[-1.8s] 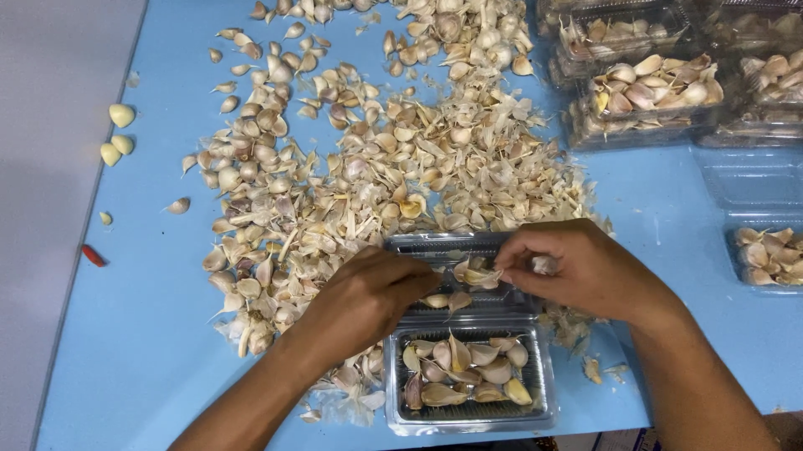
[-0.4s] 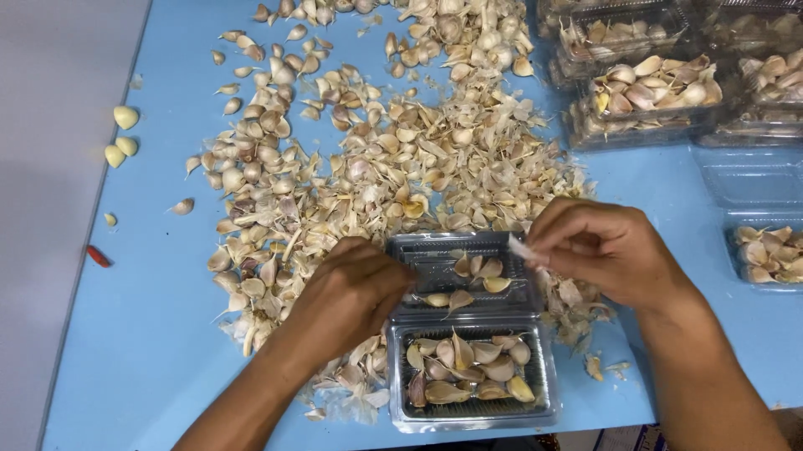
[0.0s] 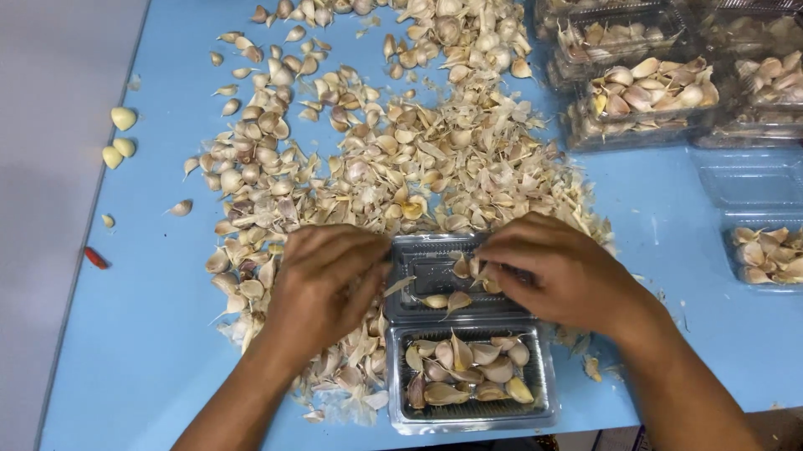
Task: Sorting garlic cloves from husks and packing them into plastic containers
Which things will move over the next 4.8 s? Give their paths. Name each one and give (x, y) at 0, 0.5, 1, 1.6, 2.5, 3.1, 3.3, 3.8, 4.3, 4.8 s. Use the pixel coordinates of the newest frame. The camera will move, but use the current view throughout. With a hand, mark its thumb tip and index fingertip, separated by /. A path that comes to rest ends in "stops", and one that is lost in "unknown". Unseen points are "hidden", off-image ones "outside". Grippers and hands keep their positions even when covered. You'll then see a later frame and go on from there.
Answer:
yellowish garlic clove: (492, 286) (496, 285) (501, 278) (519, 331) (516, 322) (521, 392) stops
pinkish garlic clove: (478, 267) (479, 269) (488, 293) (499, 327) (524, 374) stops
tan garlic husk: (458, 301) (458, 301) (458, 301) (458, 301) (458, 301) (458, 301) (458, 306) (485, 292) (506, 224) hidden
left hand: (388, 267)/(391, 249) (390, 278)/(407, 280) (421, 298)/(433, 291) (447, 302)/(474, 286) (449, 305)/(454, 298) (434, 294)/(444, 289) (394, 236)/(393, 225) (437, 288)/(479, 272) (421, 259)/(435, 256) (417, 313)/(413, 302)
right hand: (487, 273)/(472, 257) (494, 290)/(483, 276) (501, 280)/(482, 268) (516, 342)/(501, 327) (520, 326)/(519, 319) (466, 313)/(451, 283) (465, 319)/(452, 304) (496, 301)/(473, 288) (516, 234)/(514, 209) (467, 290)/(451, 280)

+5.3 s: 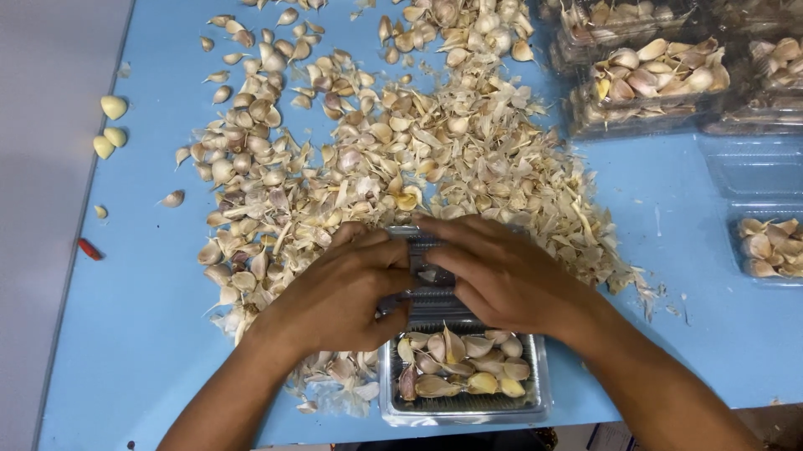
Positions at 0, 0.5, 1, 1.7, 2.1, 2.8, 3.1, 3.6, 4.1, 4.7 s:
left hand: (407, 313)/(415, 301) (405, 256)/(398, 248) (400, 250)/(400, 251) (401, 258)/(382, 234) (351, 213)/(350, 199) (406, 252)/(405, 216) (409, 268)/(413, 253) (402, 244)/(425, 242) (409, 275)/(429, 255) (389, 239)/(409, 258)
right hand: (459, 273)/(431, 263) (436, 281)/(428, 284) (485, 250)/(476, 255) (493, 235)/(485, 221) (482, 255)/(480, 220) (490, 247)/(492, 242) (496, 244)/(501, 224) (479, 313)/(471, 299) (547, 233)/(535, 225) (543, 339)/(531, 314)

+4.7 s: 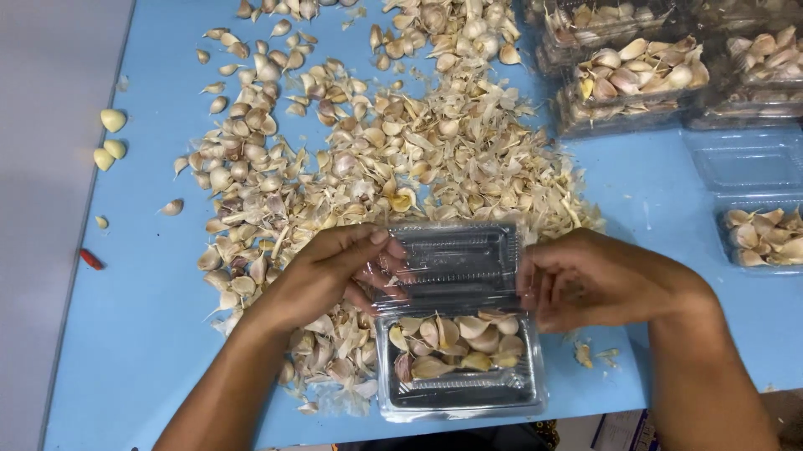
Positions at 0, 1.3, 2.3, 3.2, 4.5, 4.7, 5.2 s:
clear plastic clamshell container: (454, 307) (448, 179) (662, 296) outside (794, 202) (782, 201) (782, 202)
clear plastic clamshell container: (755, 199) (755, 199) (755, 199) (755, 199) (766, 213) (760, 213) (767, 214)
left hand: (383, 238)/(404, 257) (383, 252)/(368, 177) (587, 240)/(573, 205) (743, 162)/(716, 122) (774, 219)/(759, 170) (774, 232)/(770, 182) (794, 241)/(769, 180)
right hand: (535, 331)/(523, 308) (514, 225)/(502, 248) (769, 278)/(767, 213) outside outside outside outside

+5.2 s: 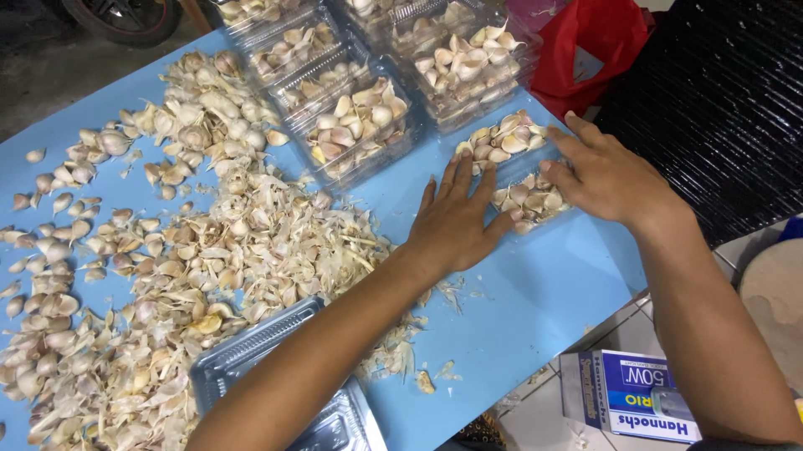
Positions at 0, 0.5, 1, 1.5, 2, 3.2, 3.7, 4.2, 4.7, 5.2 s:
tan garlic clove: hidden hidden hidden hidden hidden (229, 284) (283, 377) outside stops
left hand: (515, 211)/(492, 163) (528, 231)/(506, 182) (520, 245)/(497, 183) (290, 393)/(269, 285) (112, 406)/(99, 375) (156, 400)/(156, 376) (170, 411)/(172, 388) (203, 427)/(207, 400) outside/(211, 442) outside/(215, 438)
right hand: (544, 164)/(548, 127) (580, 175)/(569, 138) (586, 168)/(576, 123) (541, 171)/(560, 116) (254, 339)/(229, 319) (226, 302)/(217, 297) (260, 393)/(254, 388) outside/(283, 450) (215, 329)/(224, 322) (200, 276)/(176, 280)

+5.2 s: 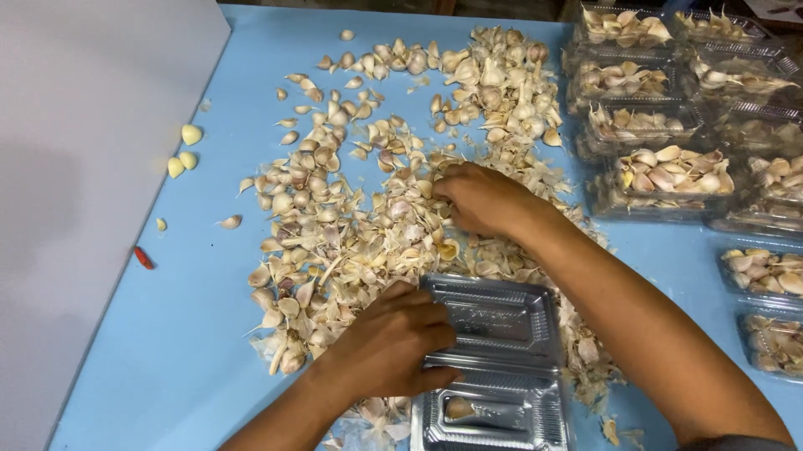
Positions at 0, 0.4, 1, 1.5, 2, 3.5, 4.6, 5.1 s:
slender garlic clove: hidden hidden hidden hidden (466, 306) hidden (490, 412) (490, 412)
small pale garlic clove: hidden hidden hidden (474, 202) (489, 286) hidden (509, 410) (509, 410)
left hand: (459, 377)/(439, 352) (459, 376)/(439, 349) (460, 380)/(448, 346) (455, 379)/(450, 348) (474, 333)/(467, 299) (479, 401)/(464, 409) (485, 393)/(476, 382) (482, 389)/(475, 379)
right hand: (465, 213)/(435, 202) (453, 227)/(427, 209) (464, 223)/(457, 221) (469, 215)/(464, 214) (473, 304)/(473, 285) (512, 425)/(489, 410) (461, 237)/(441, 225) (461, 226)/(434, 214)

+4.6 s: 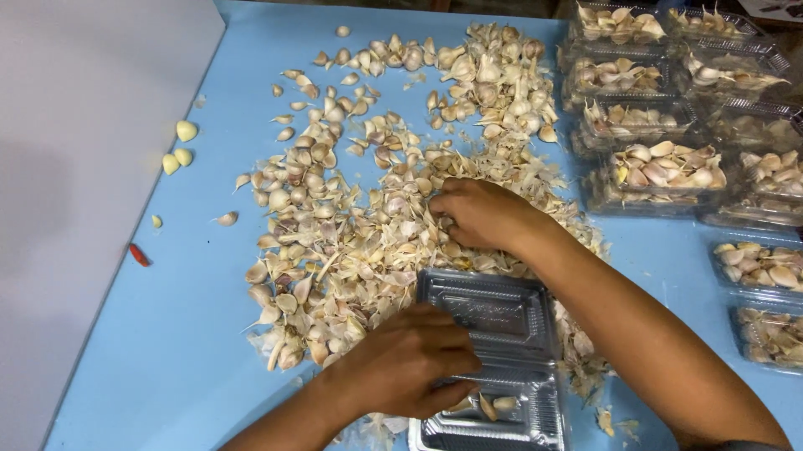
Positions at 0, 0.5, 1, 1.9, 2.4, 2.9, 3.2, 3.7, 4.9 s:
plump garlic clove: hidden (451, 209) (473, 249) (459, 397) (469, 416) stops
cream garlic clove: hidden hidden (493, 237) (505, 383) (507, 412) stops
garlic clove with loose husk: hidden hidden hidden hidden hidden hidden hidden (450, 223) (393, 246)
left hand: (481, 385)/(472, 375) (478, 381)/(472, 372) (459, 318)/(456, 275) (475, 407)/(482, 403) (442, 313)/(439, 292) (427, 306)/(429, 290) (429, 305)/(429, 289) (430, 304)/(432, 290) (392, 255)/(393, 236)
right hand: (457, 233)/(437, 221) (457, 222)/(430, 209) (481, 252)/(479, 241) (489, 397)/(487, 393) (494, 329)/(486, 317) (453, 254)/(440, 242) (446, 243)/(431, 228) (457, 229)/(440, 220) (405, 248)/(410, 241)

